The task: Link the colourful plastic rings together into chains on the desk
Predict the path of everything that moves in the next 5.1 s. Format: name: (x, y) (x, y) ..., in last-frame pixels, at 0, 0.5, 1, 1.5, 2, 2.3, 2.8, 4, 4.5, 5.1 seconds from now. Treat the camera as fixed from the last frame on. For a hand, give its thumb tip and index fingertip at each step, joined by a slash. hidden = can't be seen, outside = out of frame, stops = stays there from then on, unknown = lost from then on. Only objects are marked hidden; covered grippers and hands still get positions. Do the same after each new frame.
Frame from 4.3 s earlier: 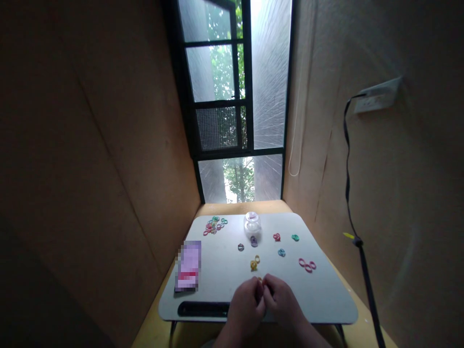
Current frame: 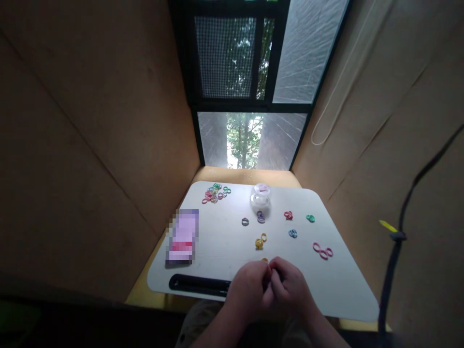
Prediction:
yellow plastic ring link: (265, 260) (265, 263) (266, 267) (266, 266) (267, 263) (265, 267) (265, 265) (264, 241) (249, 239) (249, 239)
reddish-pink plastic ring link: (269, 270) (274, 271) (279, 272) (281, 277) (283, 270) (284, 271) (284, 270) (279, 269) stops
left hand: (268, 283)/(267, 283) (270, 280)/(269, 282) (268, 268)/(262, 267) (281, 295)/(279, 293) (270, 273)/(269, 273) (263, 266)/(265, 265) (262, 265)/(264, 261) (267, 242)/(266, 237) (214, 208)/(212, 200) (213, 201)/(215, 200)
right hand: (271, 271)/(272, 279) (274, 272)/(271, 278) (281, 265)/(277, 267) (283, 265)/(280, 267) (285, 262)/(282, 263) (287, 259)/(284, 262) (286, 262)/(284, 263) (280, 261)/(278, 264) stops

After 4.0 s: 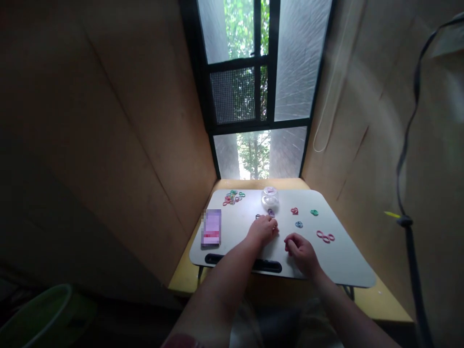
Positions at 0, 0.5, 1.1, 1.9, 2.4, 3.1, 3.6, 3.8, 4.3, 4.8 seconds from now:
yellow plastic ring link: (275, 230) (262, 230) stops
pink plastic ring chain: (226, 203) (228, 202) (230, 200) (280, 245) (276, 245) stops
left hand: (277, 230)/(276, 227) (233, 207)/(231, 201) (232, 201)/(233, 200) (281, 246)/(280, 245) (279, 247)/(278, 246) (277, 249)/(279, 249) (275, 251)/(279, 251) (274, 252)/(278, 251) (274, 250)/(277, 251) (277, 248)/(280, 252)
right hand: (287, 240)/(286, 244) (286, 241)/(285, 245) (287, 241)/(285, 244) (283, 246)/(281, 247) (281, 248)/(283, 253) (281, 249)/(285, 255) stops

